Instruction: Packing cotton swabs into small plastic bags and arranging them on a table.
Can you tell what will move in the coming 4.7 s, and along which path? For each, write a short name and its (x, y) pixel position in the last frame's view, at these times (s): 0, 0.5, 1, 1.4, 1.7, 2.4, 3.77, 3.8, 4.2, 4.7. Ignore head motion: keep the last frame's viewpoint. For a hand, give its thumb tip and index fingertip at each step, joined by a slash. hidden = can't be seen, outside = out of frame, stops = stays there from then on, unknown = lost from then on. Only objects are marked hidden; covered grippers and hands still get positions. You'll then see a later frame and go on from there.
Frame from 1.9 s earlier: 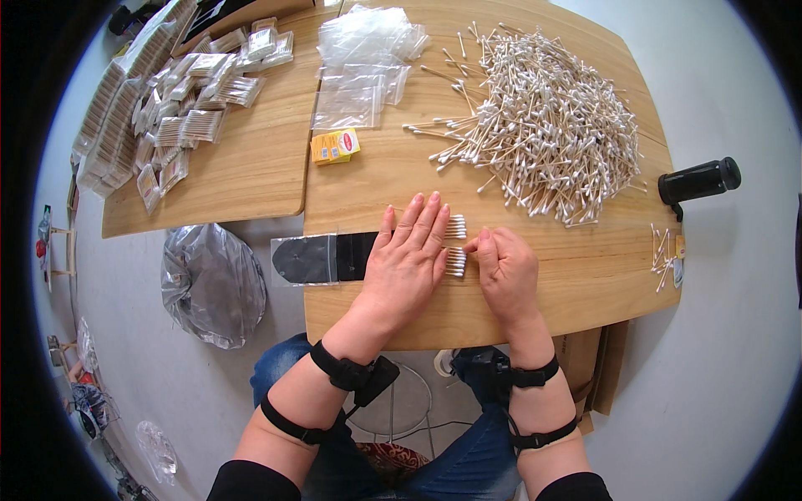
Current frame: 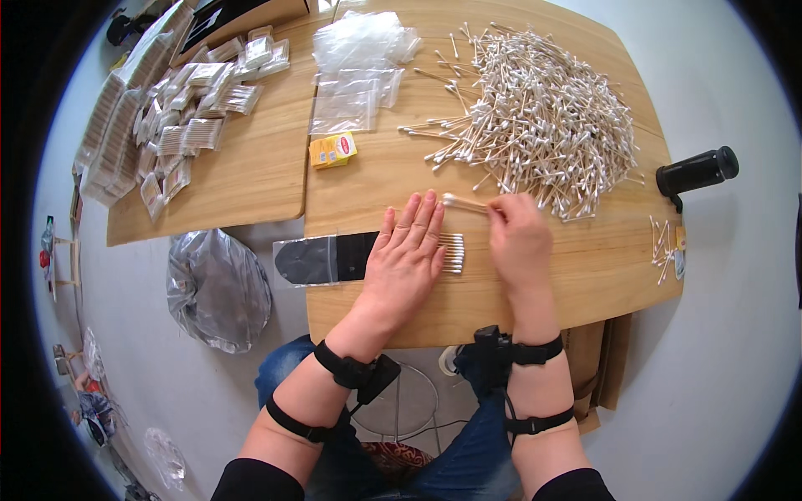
row of cotton swabs: hidden (447, 246) (405, 252) (368, 258) (351, 258) stops
small bunch of cotton swabs: (469, 204) (489, 197) (489, 197) (489, 197) (489, 197) (498, 200) hidden hidden hidden hidden
single cotton swab: hidden hidden hidden hidden hidden (501, 203) (363, 236) (362, 237) (344, 239) (350, 240)
right hand: (488, 211)/(489, 209) (446, 270)/(455, 223) (416, 273)/(418, 226) (383, 275)/(378, 229) (361, 278)/(356, 231) (505, 214)/(512, 204) (403, 240)/(384, 234) (402, 240)/(382, 234) (380, 243)/(364, 235) (378, 246)/(366, 232)

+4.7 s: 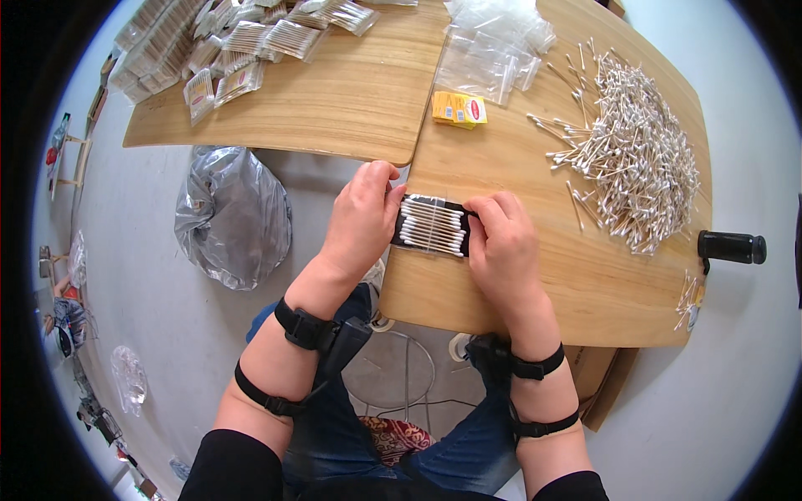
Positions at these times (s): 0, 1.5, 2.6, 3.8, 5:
black flat loading strip: (426, 225) (448, 225) stops
left hand: (397, 185)/(391, 176) (416, 193)/(401, 172) stops
right hand: (475, 223)/(469, 206) (479, 262)/(462, 249) (477, 254)/(463, 235) (479, 246)/(466, 217) (479, 227)/(471, 219)

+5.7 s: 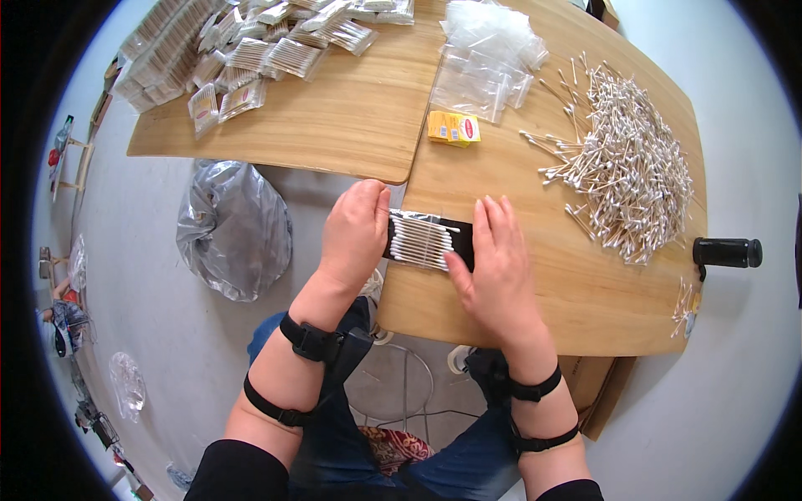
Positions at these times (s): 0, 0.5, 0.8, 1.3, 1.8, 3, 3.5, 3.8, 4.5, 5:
black flat loading strip: (416, 238) (424, 236) (415, 239) (457, 244) stops
row of cotton swabs: (420, 240) (423, 238) (416, 239) (458, 242) stops
row of cotton swabs: hidden hidden hidden (557, 235) (549, 238) (535, 250) (539, 261) stops
left hand: (388, 191)/(380, 191) (393, 190)/(388, 192) (377, 188)/(370, 188) (450, 206)/(452, 193) (515, 246)/(530, 217) (512, 246)/(510, 243) (516, 245)/(519, 238) (525, 229)/(540, 209) (518, 233)/(525, 229) (508, 236)/(518, 235)
right hand: (455, 252)/(478, 209) (412, 266)/(461, 208) (435, 248)/(468, 201) (554, 242)/(562, 229) (555, 243)/(553, 235) (562, 251)/(570, 245) (542, 249)/(545, 248) (560, 238)/(556, 214) (571, 239)/(580, 239) (557, 247)/(556, 245)

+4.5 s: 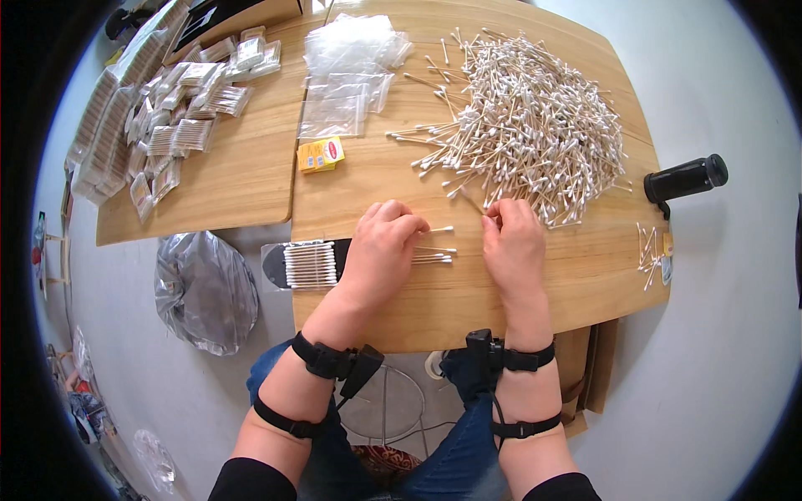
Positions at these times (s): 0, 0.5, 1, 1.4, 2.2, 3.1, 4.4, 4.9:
left hand: (415, 232)/(421, 226) (403, 238)/(413, 234) (399, 235)/(420, 216) (397, 242)/(408, 238) (412, 222)/(428, 185) (430, 238)/(436, 225) (405, 222)/(405, 219) (406, 221)/(404, 218)
right hand: (484, 221)/(492, 217) (465, 234)/(462, 232) (455, 229)/(451, 221) (455, 221)/(459, 215) (453, 229)/(442, 225) (481, 222)/(475, 204) (483, 219)/(487, 210) (487, 223)/(491, 218)

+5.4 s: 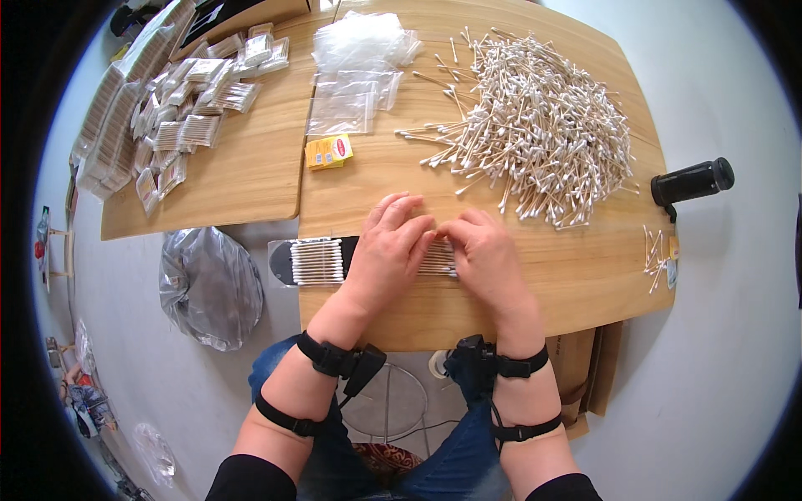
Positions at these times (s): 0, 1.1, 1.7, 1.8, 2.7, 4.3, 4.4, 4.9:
row of cotton swabs: (436, 257) (426, 257) (434, 256) (435, 257) hidden (445, 254) (443, 255) (413, 252)
left hand: (426, 229)/(426, 217) (411, 288)/(405, 209) (437, 278)/(434, 228) (435, 277)/(435, 229) unknown
right hand: (459, 236)/(449, 231) (494, 230)/(483, 208) (479, 242)/(464, 269) (473, 248)/(462, 272) (471, 246)/(460, 264) (457, 256)/(456, 230) (444, 280)/(446, 232) (429, 274)/(432, 228)

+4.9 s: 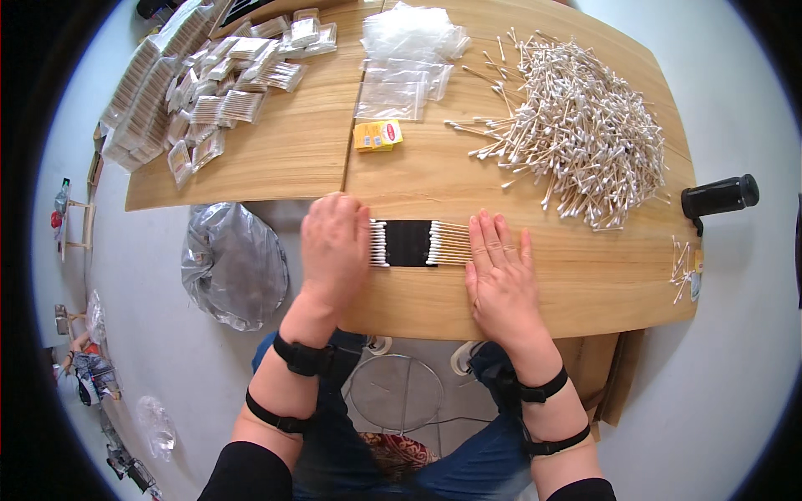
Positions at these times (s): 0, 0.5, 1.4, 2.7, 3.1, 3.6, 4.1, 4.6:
row of cotton swabs: (456, 243) (425, 243) (385, 244) (365, 246) stops
yellow label card: (377, 134) (377, 134) (377, 134) (377, 134) (385, 140) (377, 139) (409, 228) (395, 237)
left hand: (370, 214)/(360, 208) (349, 219)/(344, 222) (321, 200)/(338, 215) (347, 175)/(343, 163) (386, 169)/(390, 139) (365, 156)/(371, 138) (379, 210)/(387, 197) (321, 187)/(354, 173)
right hand: (469, 266)/(476, 220) (448, 265)/(446, 217) (407, 269)/(414, 214) (397, 243)/(413, 201) (438, 219)/(440, 200) (441, 214)/(443, 199) (416, 224)/(416, 228) (403, 242)/(406, 240)

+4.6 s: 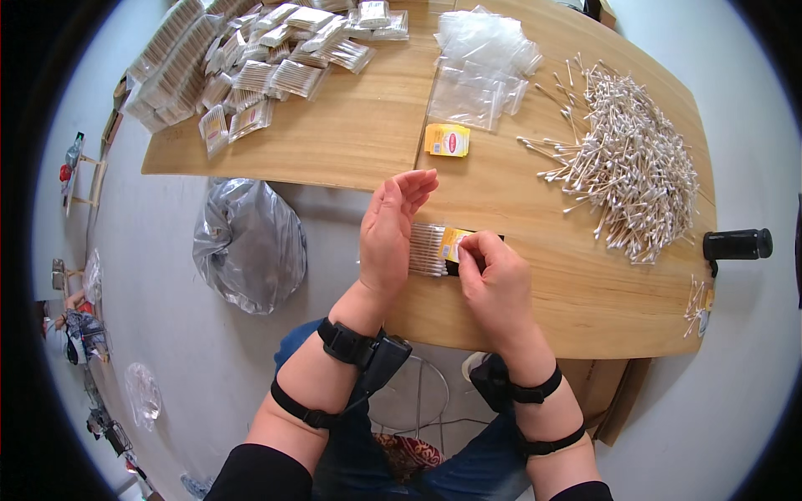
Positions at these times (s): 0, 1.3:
yellow label card: (460, 245) (449, 258)

